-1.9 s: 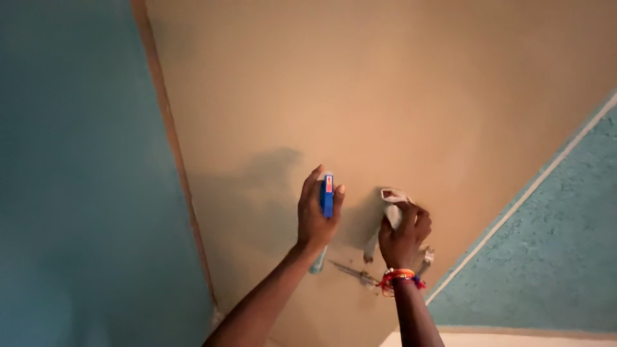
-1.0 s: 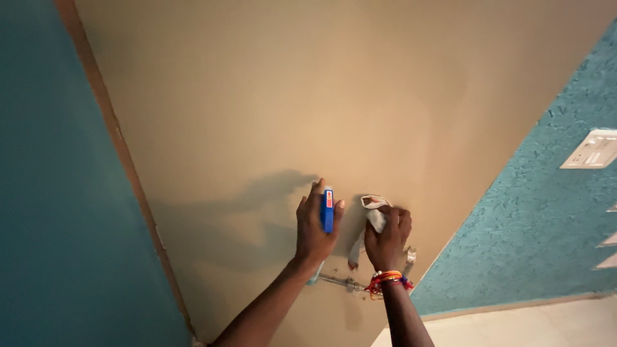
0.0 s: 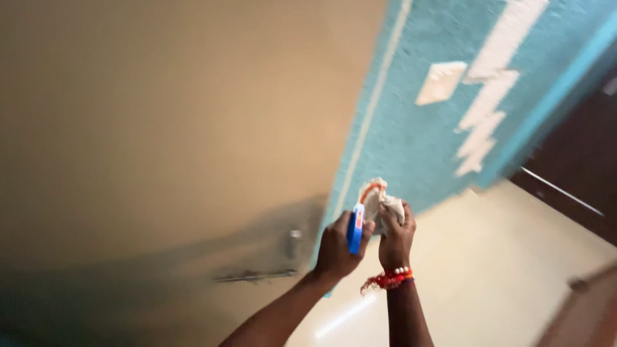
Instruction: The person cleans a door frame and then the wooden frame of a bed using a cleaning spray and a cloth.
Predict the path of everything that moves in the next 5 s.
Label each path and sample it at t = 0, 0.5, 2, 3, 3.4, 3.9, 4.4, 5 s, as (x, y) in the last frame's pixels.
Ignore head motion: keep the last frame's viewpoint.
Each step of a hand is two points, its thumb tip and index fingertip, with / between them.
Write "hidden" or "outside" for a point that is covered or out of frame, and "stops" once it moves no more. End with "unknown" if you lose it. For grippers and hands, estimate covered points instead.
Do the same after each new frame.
spray bottle with blue trigger head: (352, 249) (481, 250) (615, 212) outside outside outside outside outside
white cloth with orange stripes: (380, 203) (518, 242) outside (616, 268) outside outside outside outside
left hand: (372, 224)/(358, 225) (510, 227)/(490, 233) outside outside outside outside outside outside
right hand: (384, 209)/(386, 202) (534, 236)/(538, 233) outside outside outside outside outside outside

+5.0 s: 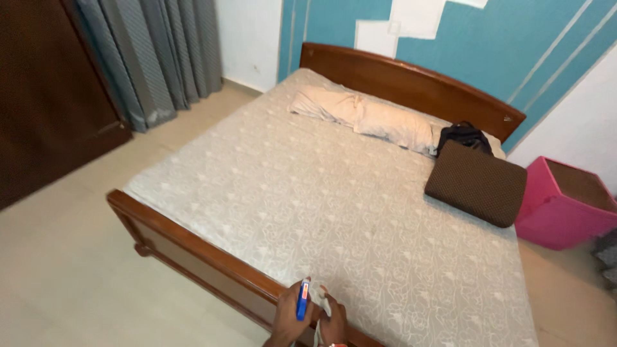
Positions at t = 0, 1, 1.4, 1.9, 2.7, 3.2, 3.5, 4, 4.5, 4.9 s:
spray bottle with blue trigger head: (302, 310) (288, 318) (287, 322) (290, 320) (293, 324) (293, 322) (291, 322) outside outside outside
white cloth with orange stripes: (322, 307) (310, 313) (307, 323) (318, 333) (320, 336) (320, 335) (318, 335) (318, 335) (317, 333) (331, 341)
left hand: (308, 300)/(307, 279) (301, 306)/(305, 297) (301, 308)/(304, 300) (303, 313)/(304, 298) (306, 315)/(305, 306) (309, 312)/(304, 306) (307, 313)/(303, 305) (288, 343)/(290, 339) outside outside
right hand: (323, 308)/(325, 288) (303, 313)/(306, 301) (297, 325)/(301, 305) (308, 333)/(314, 310) (317, 319)/(328, 318) (315, 319)/(326, 317) (315, 318)/(325, 319) (319, 340)/(318, 332) (313, 343)/(310, 333) (333, 346)/(328, 341)

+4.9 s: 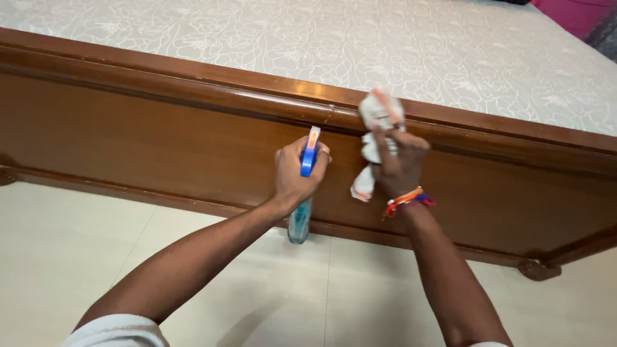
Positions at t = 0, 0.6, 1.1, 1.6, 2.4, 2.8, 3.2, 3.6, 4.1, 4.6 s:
spray bottle with blue trigger head: (305, 187) (310, 211) (316, 237) (305, 257) (309, 240) (313, 240) (308, 239) (300, 255) stops
white cloth with orange stripes: (378, 133) (403, 138) (390, 164) (387, 170) (352, 169) (353, 162) (328, 179) (327, 179) (349, 160) (321, 178)
left hand: (325, 149)/(325, 155) (331, 173)/(327, 181) (340, 202)/(334, 210) (323, 214)/(315, 221) (324, 246)/(312, 216) (326, 261)/(320, 212) (325, 232)/(314, 220) (319, 228)/(311, 235) (318, 214)/(310, 216) (302, 122)/(291, 83)
right hand: (380, 151)/(376, 126) (403, 147)/(407, 128) (392, 165)/(396, 148) (390, 171)/(393, 154) (354, 178)/(356, 169) (357, 164)/(350, 150) (334, 210)/(331, 188) (346, 199)/(333, 180) (351, 173)/(345, 162) (325, 203)/(323, 180)

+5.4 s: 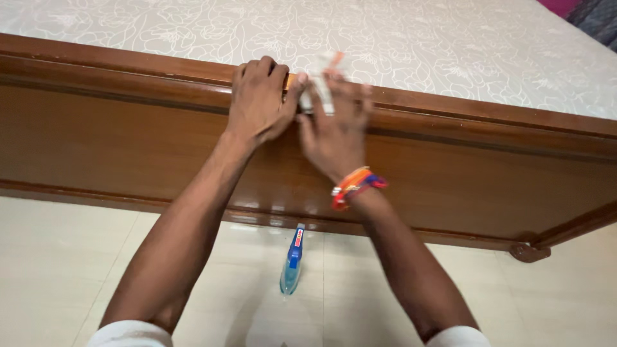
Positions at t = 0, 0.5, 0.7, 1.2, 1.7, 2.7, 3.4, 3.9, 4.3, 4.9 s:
white cloth with orange stripes: (320, 93) (346, 97) (404, 112) (333, 93) (351, 98) (319, 76) (459, 118) (488, 118) (338, 88) (386, 156)
left hand: (301, 78)/(284, 77) (302, 72)/(279, 80) (294, 75)/(280, 78) (290, 76)/(280, 78) (291, 75)/(280, 75) (293, 66)/(285, 73) (301, 68)/(281, 78) (303, 66)/(282, 78) (305, 64)/(284, 76) (306, 71)/(286, 78)
right hand: (308, 121)/(314, 79) (335, 106)/(342, 80) (410, 92)/(414, 84) (323, 98)/(330, 74) (344, 95)/(350, 78) (301, 116)/(304, 70) (443, 128)/(462, 98) (474, 135)/(492, 96) (339, 121)/(329, 86) (390, 175)/(384, 163)

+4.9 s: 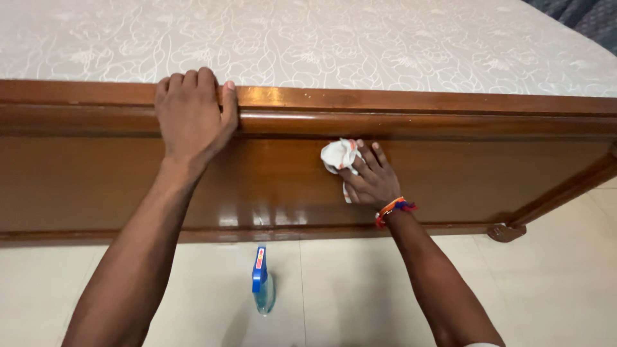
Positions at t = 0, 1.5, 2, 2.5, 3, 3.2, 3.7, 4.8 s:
white cloth with orange stripes: (340, 159) (331, 156) (296, 175) (302, 199) (287, 221) (273, 227) (240, 205) (341, 145)
left hand: (228, 83)/(211, 92) (304, 189)/(308, 156) (294, 195)/(292, 174) (296, 218)/(297, 198) (276, 247)/(283, 225) (259, 251)/(272, 225) (231, 221)/(231, 202) (337, 184)/(335, 145)
right hand: (347, 179)/(339, 167) (340, 165)/(333, 155) (299, 197)/(292, 187) (302, 223)/(297, 214) (299, 243)/(284, 231) (292, 246)/(268, 235) (249, 235)/(231, 217) (331, 172)/(336, 152)

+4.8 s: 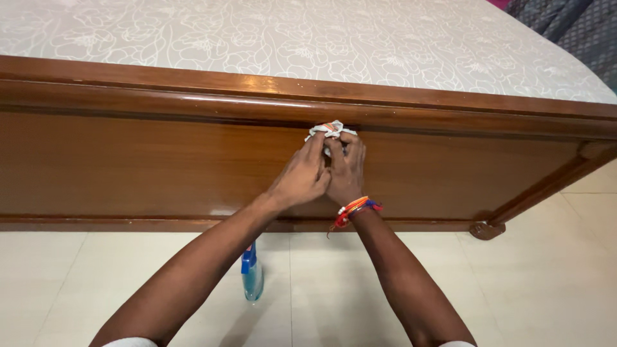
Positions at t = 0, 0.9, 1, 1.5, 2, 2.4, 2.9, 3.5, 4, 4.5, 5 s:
white cloth with orange stripes: (331, 133) (331, 184) (329, 189) (319, 207) (292, 211) (280, 206) (293, 171) (327, 139) (345, 99) (394, 121) (367, 152)
left hand: (326, 169)/(325, 132) (324, 216)/(323, 188) (325, 218)/(326, 194) (322, 239)/(325, 226) (297, 240)/(292, 228) (280, 232)/(272, 223) (297, 193)/(288, 175) (349, 170)/(324, 117) (373, 157)/(355, 102) (400, 188)/(410, 139) (376, 208)/(385, 168)
right hand: (321, 159)/(326, 139) (320, 211)/(325, 189) (321, 216)/(324, 193) (321, 233)/(318, 214) (294, 236)/(293, 218) (280, 229)/(279, 215) (290, 202)/(282, 176) (317, 143)/(324, 128) (343, 127)/(353, 108) (389, 153)/(374, 141) (361, 180)/(357, 168)

